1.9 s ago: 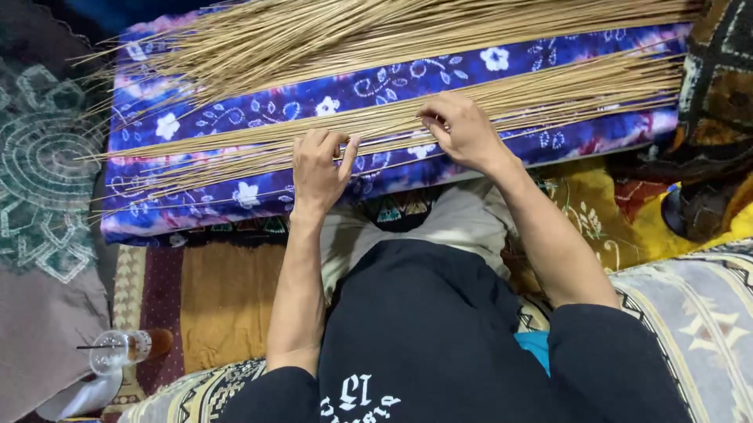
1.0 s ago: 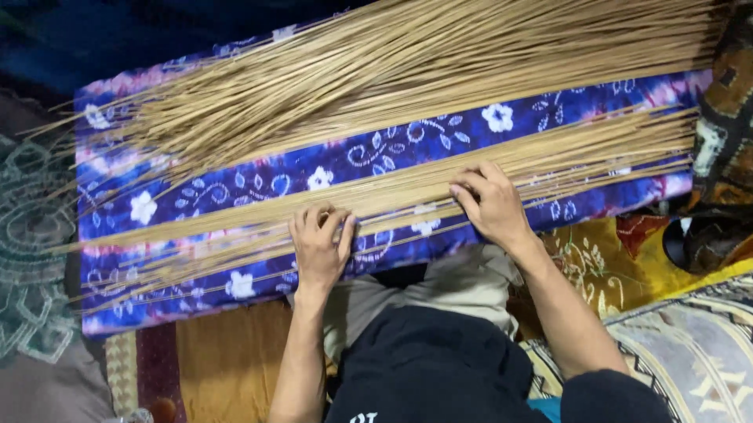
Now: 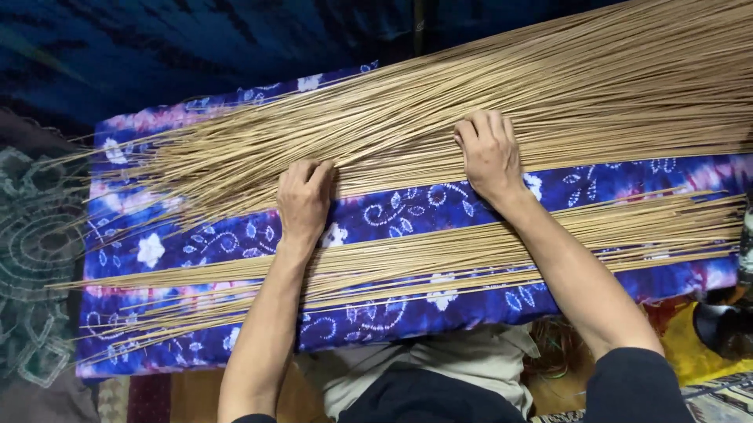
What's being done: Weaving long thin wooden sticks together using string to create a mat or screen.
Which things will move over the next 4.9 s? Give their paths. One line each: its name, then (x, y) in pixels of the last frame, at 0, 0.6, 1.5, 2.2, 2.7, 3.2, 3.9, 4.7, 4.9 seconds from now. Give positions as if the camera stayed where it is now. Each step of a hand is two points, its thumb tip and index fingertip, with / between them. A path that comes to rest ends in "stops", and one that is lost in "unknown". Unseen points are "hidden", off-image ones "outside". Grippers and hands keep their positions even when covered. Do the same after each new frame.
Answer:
long thin wooden stick: hidden (431, 204) (441, 302) (435, 296) (419, 255) (473, 260) (459, 305) (450, 310) (453, 312)
left hand: (332, 168)/(332, 168) (335, 226)/(337, 218) (303, 344)/(306, 339) (194, 371)/(213, 349) (192, 407)/(209, 387) (311, 383)/(330, 341) (266, 394)/(292, 367) (280, 381)/(302, 353) (293, 380)/(310, 354)
right hand: (453, 132)/(458, 131) (465, 198)/(469, 191) (464, 291)/(462, 288) (469, 279)/(467, 275) (403, 251)/(410, 242) (378, 288)/(373, 288) (338, 336)/(331, 333) (336, 342)/(331, 345) (331, 350)/(328, 351)

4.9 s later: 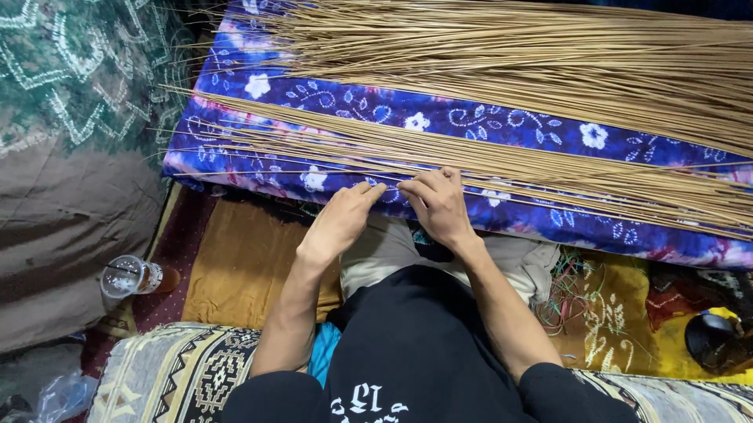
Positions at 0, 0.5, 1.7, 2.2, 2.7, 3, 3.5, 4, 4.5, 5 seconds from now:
long thin wooden stick: (524, 179) (541, 184) (552, 205) (553, 206) (555, 205) (552, 193) (542, 191) (523, 188) (519, 192) (497, 196)
left hand: (365, 200)/(384, 187) (371, 197)/(386, 192) (351, 208)/(375, 203) (337, 224)/(371, 205) (350, 223)/(379, 214) (318, 220)/(346, 202) (371, 218)/(387, 215) (342, 203)/(356, 204) (371, 210)/(384, 207) (362, 209)/(377, 210)
right hand: (401, 190)/(401, 187) (401, 198)/(399, 192) (394, 209)/(386, 204) (397, 212)/(391, 212) (401, 214)/(395, 213) (420, 204)/(416, 203) (413, 208)/(407, 208) (440, 194)/(433, 193) (424, 202)/(417, 202) (429, 203)/(426, 202)

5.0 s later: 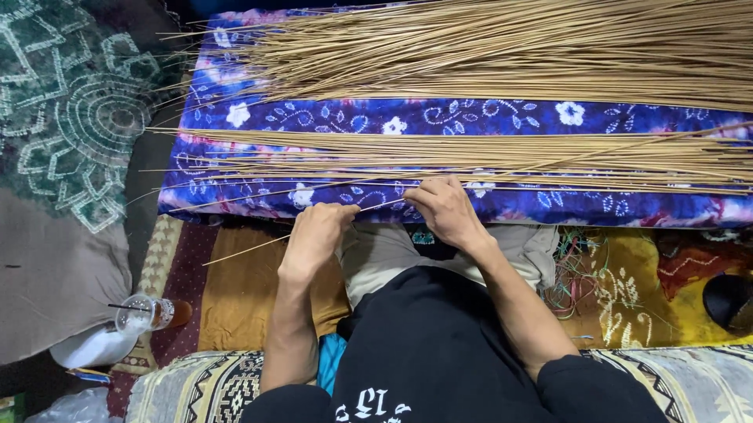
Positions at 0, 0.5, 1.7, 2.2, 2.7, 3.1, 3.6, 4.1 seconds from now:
long thin wooden stick: (473, 182) (470, 178) (475, 170) (492, 170) (503, 167) (502, 169) stops
left hand: (344, 215)/(360, 213) (338, 211)/(351, 211) (364, 213)/(366, 194) (382, 199)/(391, 191) (389, 196)/(391, 192) (387, 192)/(392, 189) (390, 193)/(392, 191) (385, 194)/(387, 194)
right hand: (407, 199)/(405, 198) (422, 191)/(418, 190) (428, 182)/(425, 181) stops

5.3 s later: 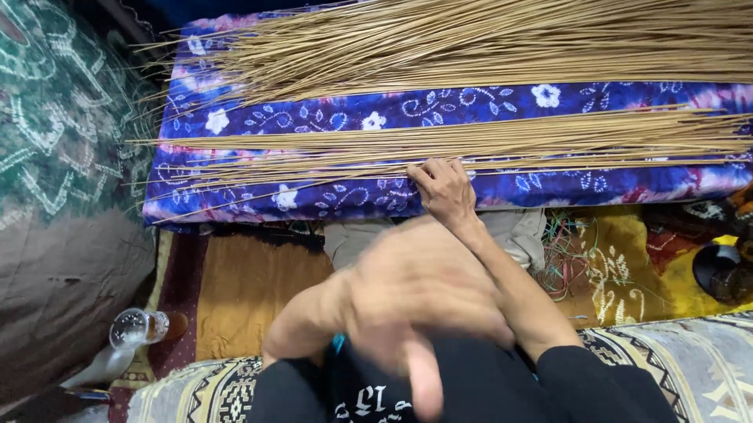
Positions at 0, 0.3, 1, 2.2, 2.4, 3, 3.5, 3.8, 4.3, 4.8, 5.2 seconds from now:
long thin wooden stick: (453, 165) (448, 167) (452, 166) (438, 165) (438, 163) (422, 133) (482, 112) (488, 114) (493, 122) (495, 124) (496, 129)
left hand: outside/(503, 335) outside/(564, 398) outside (285, 187)/(268, 170) (293, 213)/(274, 195) (255, 247)/(261, 236) (327, 205)/(342, 195) (336, 208)/(349, 198) (339, 213)/(347, 212) (335, 211)/(342, 214) (320, 211)/(327, 215)
right hand: (417, 175)/(410, 171) (415, 177)/(408, 171) (416, 175)/(409, 171) (431, 166)/(419, 164) (432, 167)/(417, 166) (379, 155)/(368, 164) (432, 141)/(429, 140) (406, 171)/(405, 162) (380, 185)/(381, 186) (382, 187)/(384, 187) (384, 189)/(387, 189)

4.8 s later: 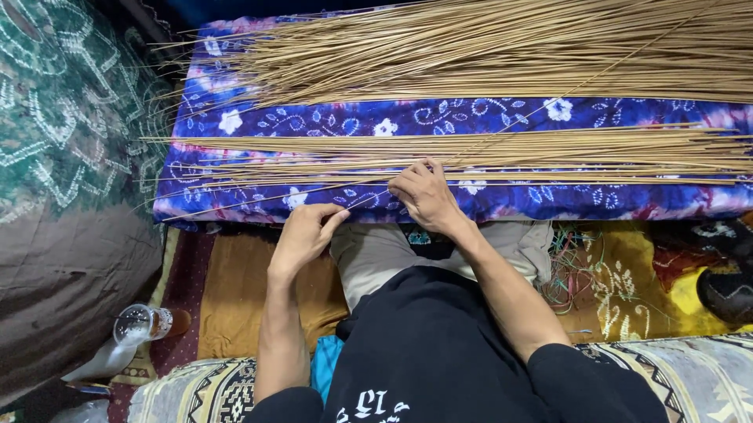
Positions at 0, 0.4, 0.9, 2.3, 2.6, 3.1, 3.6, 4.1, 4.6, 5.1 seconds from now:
long thin wooden stick: (506, 128) (507, 133) (508, 137) (508, 146) (513, 138) (491, 159) (487, 165) (494, 162) (453, 181) (433, 185)
left hand: (342, 212)/(349, 215) (328, 213)/(335, 217) (326, 217)/(332, 222) (345, 213)/(343, 214) (363, 209)/(366, 207) (352, 214)/(354, 214) (363, 212)/(370, 213) (363, 210)/(368, 209) (363, 217)/(362, 215) (349, 212)/(354, 216)
right hand: (389, 189)/(392, 190) (392, 191)/(394, 191) (390, 192)/(393, 193) (389, 191)/(392, 192) (388, 193)/(393, 195) (408, 189)/(409, 190) (403, 194)/(406, 196) (404, 194)/(405, 196) (417, 194)/(419, 193) (429, 188)/(431, 185)

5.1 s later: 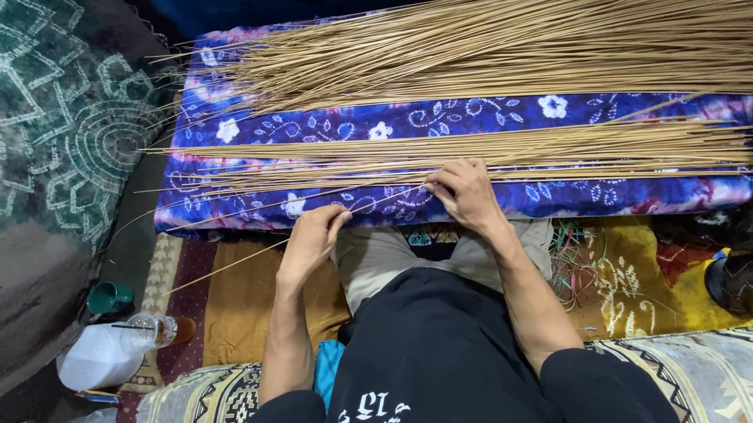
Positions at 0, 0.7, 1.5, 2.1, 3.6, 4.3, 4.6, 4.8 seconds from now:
long thin wooden stick: (431, 183) (438, 184) (397, 198) (392, 196) (340, 225) (338, 224) (334, 227) (331, 227)
left hand: (346, 212)/(352, 216) (359, 210)/(365, 210) (363, 211)/(366, 211) (353, 209)/(357, 210) (372, 216)/(375, 215) (375, 216)/(379, 214) (371, 217)/(376, 215) (366, 216)/(371, 215)
right hand: (427, 186)/(428, 184) (416, 190)/(416, 191) (420, 189)/(422, 190) (431, 183)/(431, 182) (405, 198)/(406, 200) (399, 204)/(403, 204) (405, 200)/(407, 202) (412, 196)/(412, 196)

